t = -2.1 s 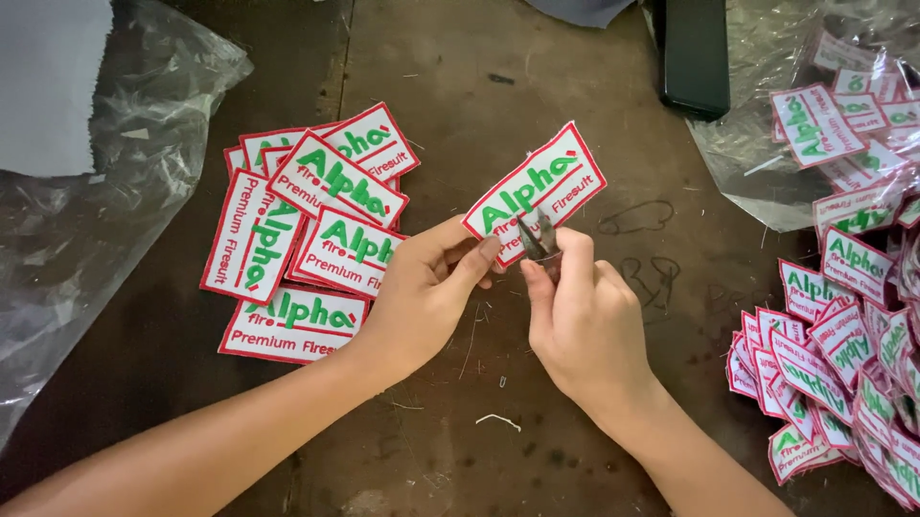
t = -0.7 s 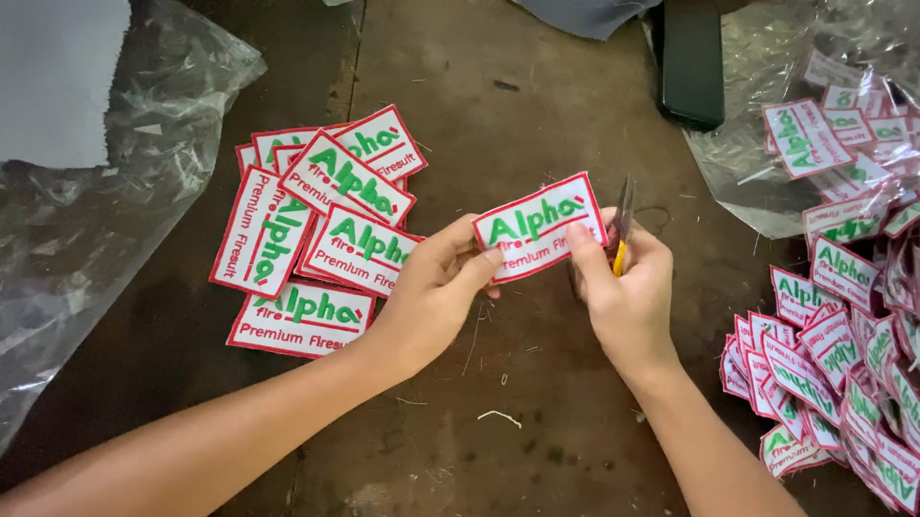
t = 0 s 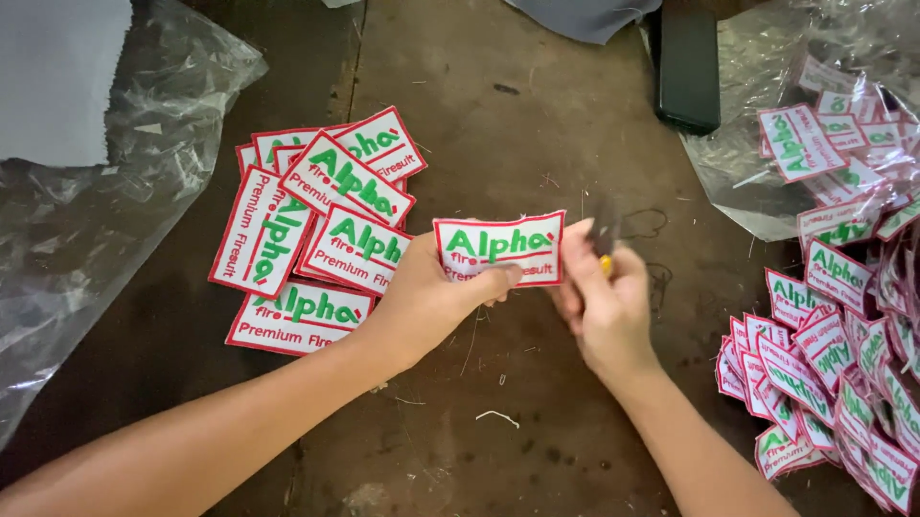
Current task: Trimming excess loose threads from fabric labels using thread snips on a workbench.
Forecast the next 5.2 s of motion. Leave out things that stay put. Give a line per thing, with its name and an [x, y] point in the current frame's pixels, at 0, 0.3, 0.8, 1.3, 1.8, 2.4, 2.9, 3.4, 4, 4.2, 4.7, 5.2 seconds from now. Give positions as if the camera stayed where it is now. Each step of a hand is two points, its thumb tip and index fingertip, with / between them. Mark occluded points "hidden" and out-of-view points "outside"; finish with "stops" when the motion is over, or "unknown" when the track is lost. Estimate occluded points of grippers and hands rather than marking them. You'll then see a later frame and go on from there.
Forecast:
yellow-handled thread snips: [604, 237] [638, 219] [608, 235] [561, 240] [551, 242] [539, 244] [582, 237] [586, 265] [642, 227] [598, 273] [563, 288] [572, 290]
red-bordered Alpha fabric label: [499, 251] [506, 242] [499, 236] [465, 210] [470, 214] [473, 216] [467, 215] [483, 233] [470, 216] [462, 211] [462, 212] [471, 220]
left hand: [518, 279]/[511, 257] [528, 273]/[497, 237] [519, 274]/[522, 276] [488, 251]/[456, 274] [484, 242]/[460, 274] [489, 243]/[486, 274] [485, 235]/[489, 239] [495, 263]/[483, 252] [490, 248]/[480, 228] [490, 234]/[472, 211] [492, 237]/[471, 210] [500, 245]/[487, 217]
right hand: [576, 237]/[558, 272] [609, 210]/[584, 217] [565, 228]/[565, 215] [551, 265]/[570, 228] [541, 246]/[568, 235] [542, 245]/[554, 241] [550, 247]/[561, 234] [527, 253]/[525, 272] [608, 200]/[610, 207] [608, 213]/[559, 249] [567, 234]/[534, 280] [584, 230]/[548, 278]

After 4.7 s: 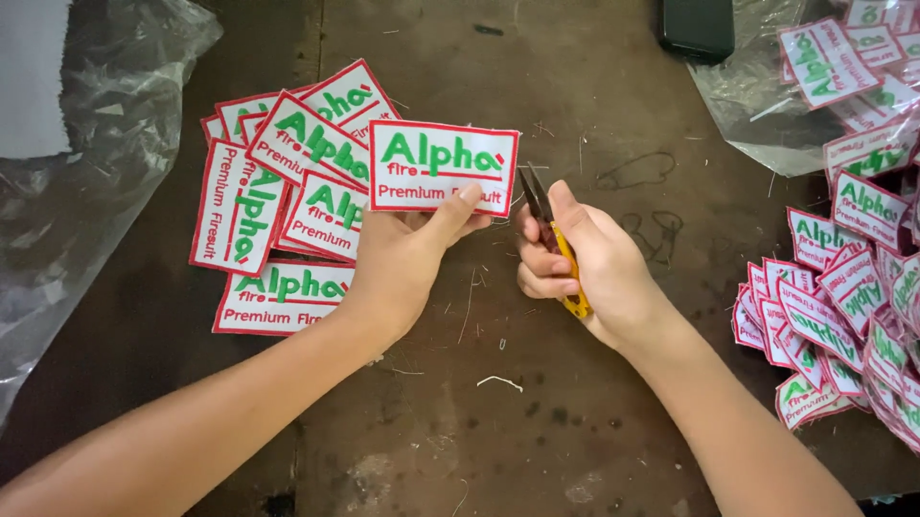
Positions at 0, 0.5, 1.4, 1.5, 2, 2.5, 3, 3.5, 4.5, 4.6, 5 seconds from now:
yellow-handled thread snips: [556, 241] [566, 243] [535, 200] [538, 201] [531, 200] [527, 205] [537, 194] stops
left hand: [477, 193]/[454, 166] [485, 200]/[471, 172] [484, 201]/[488, 213] [487, 204]/[483, 214] [487, 207]/[474, 180] [482, 211]/[474, 183] [472, 206]/[466, 181] [476, 208]/[470, 182] [481, 203]/[471, 176] [478, 208]/[468, 181] [473, 216]/[460, 190]
right hand: [558, 182]/[525, 236] [574, 176]/[539, 232] [523, 214]/[559, 211] [525, 214]/[557, 209] [526, 216]/[554, 220] [518, 224]/[550, 215] [528, 218]/[560, 202] [529, 214]/[562, 202] [518, 222]/[551, 212] [519, 221]/[549, 211] [528, 213]/[554, 217]

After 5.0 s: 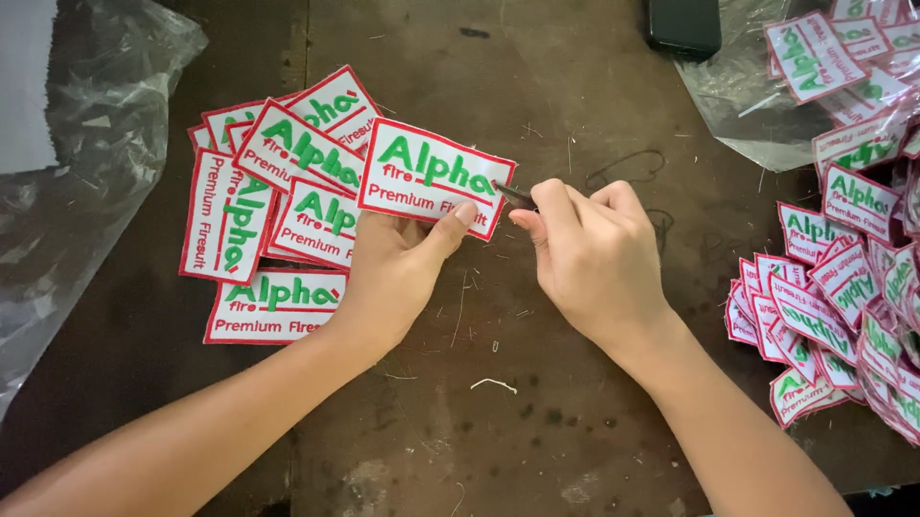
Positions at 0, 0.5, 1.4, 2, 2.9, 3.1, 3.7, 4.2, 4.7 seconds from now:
yellow-handled thread snips: [519, 197] [515, 201] [532, 198] [596, 185] [578, 202] [583, 200] [625, 175] [605, 186] [635, 163]
red-bordered Alpha fabric label: [436, 178] [436, 179] [443, 183] [473, 189] [488, 214] [488, 211] [519, 174] [505, 203] [529, 174]
left hand: [461, 220]/[448, 194] [466, 215]/[452, 185] [474, 226]/[460, 204] [456, 188]/[493, 198] [450, 186]/[497, 215] [433, 182]/[489, 210] [489, 221]/[515, 223] [423, 185]/[483, 213] [416, 177]/[475, 165]
right hand: [515, 216]/[542, 219] [507, 225]/[537, 214] [530, 211]/[550, 218] [560, 173]/[543, 211] [523, 201]/[524, 212] [527, 195]/[531, 204] [592, 155]/[575, 171] [569, 173]/[554, 198] [605, 151]/[585, 170]

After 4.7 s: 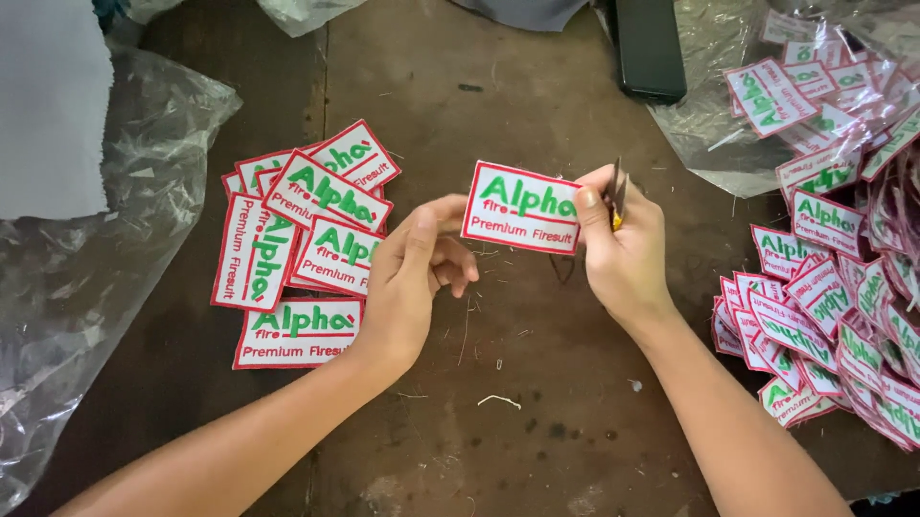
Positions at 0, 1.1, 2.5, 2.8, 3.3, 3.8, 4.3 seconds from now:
yellow-handled thread snips: [615, 197] [547, 245] [593, 202] [589, 181] [558, 160] [564, 144] [565, 147]
red-bordered Alpha fabric label: [523, 208] [496, 272] [490, 257] [365, 253] [328, 253] stops
red-bordered Alpha fabric label: hidden hidden hidden hidden [473, 330] [401, 336] [316, 305]
left hand: [424, 215]/[474, 202] [506, 271]/[502, 257] [472, 253]/[480, 271] [358, 251]/[350, 213] [607, 259]/[623, 224] [513, 331]/[495, 280] [490, 274]/[475, 236]
right hand: [588, 187]/[572, 204] [546, 239]/[546, 272] [548, 206]/[563, 219] [568, 172]/[582, 195] [556, 187]/[567, 195] [565, 165]/[576, 172] [571, 172]/[579, 177]

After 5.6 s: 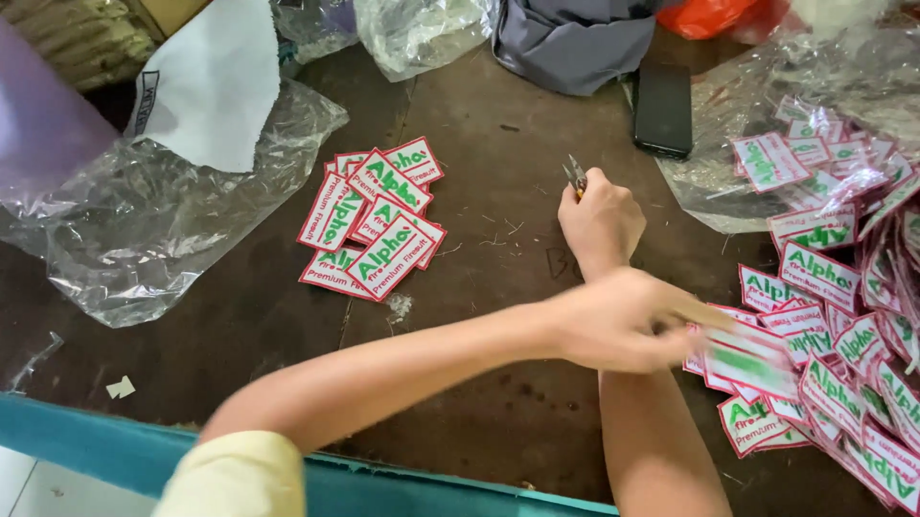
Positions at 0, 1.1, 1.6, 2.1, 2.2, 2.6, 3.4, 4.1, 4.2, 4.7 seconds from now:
yellow-handled thread snips: [576, 177] [552, 191] [496, 184] [500, 183] [496, 184] [492, 183] [500, 186] [489, 193] [495, 194] [498, 184]
red-bordered Alpha fabric label: [747, 359] [498, 183] [447, 138] [443, 150] [444, 153] [445, 157] [446, 168] [449, 168] [446, 165] [443, 162]
left hand: [699, 335]/[739, 318] [487, 220]/[485, 212] [456, 178]/[466, 177] [465, 181]/[464, 176] [466, 181]/[467, 177] [467, 185]/[468, 186] [471, 197]/[473, 192] [472, 200]/[473, 189] [472, 195]/[471, 188] [467, 191]/[467, 184]
right hand: [576, 188]/[585, 201] [508, 184]/[509, 179] [490, 194]/[508, 182] [495, 192]/[509, 179] [492, 192]/[505, 177] [492, 196]/[504, 177] [505, 200]/[510, 193] [494, 205]/[502, 196] [499, 203]/[506, 200] [498, 194]/[510, 182]

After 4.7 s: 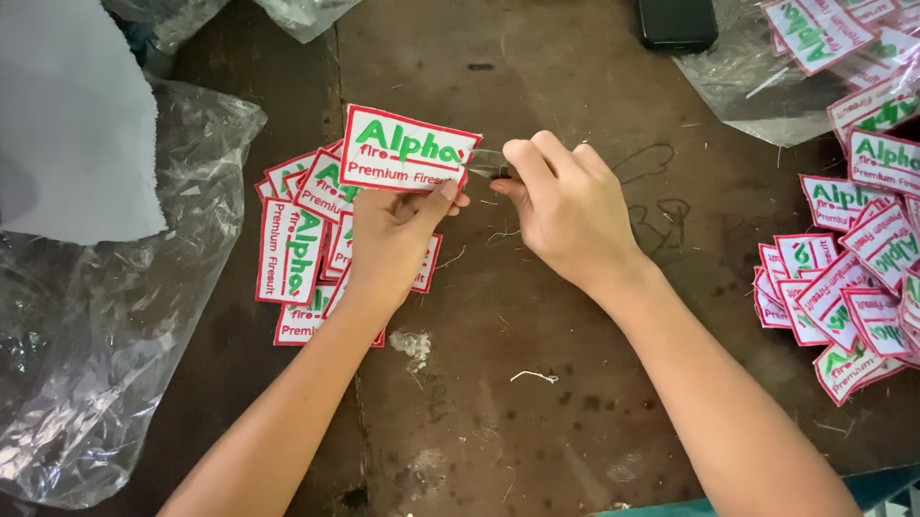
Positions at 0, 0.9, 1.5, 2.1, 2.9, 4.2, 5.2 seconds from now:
yellow-handled thread snips: [492, 165] [480, 181] [493, 164] [489, 168] [480, 172] [487, 168] [479, 176]
right hand: [495, 179]/[507, 158] [486, 195]/[497, 172] [498, 180]/[512, 156] [494, 181]/[503, 157] [489, 182]/[494, 165] [492, 177]/[499, 159] [480, 191]/[494, 171]

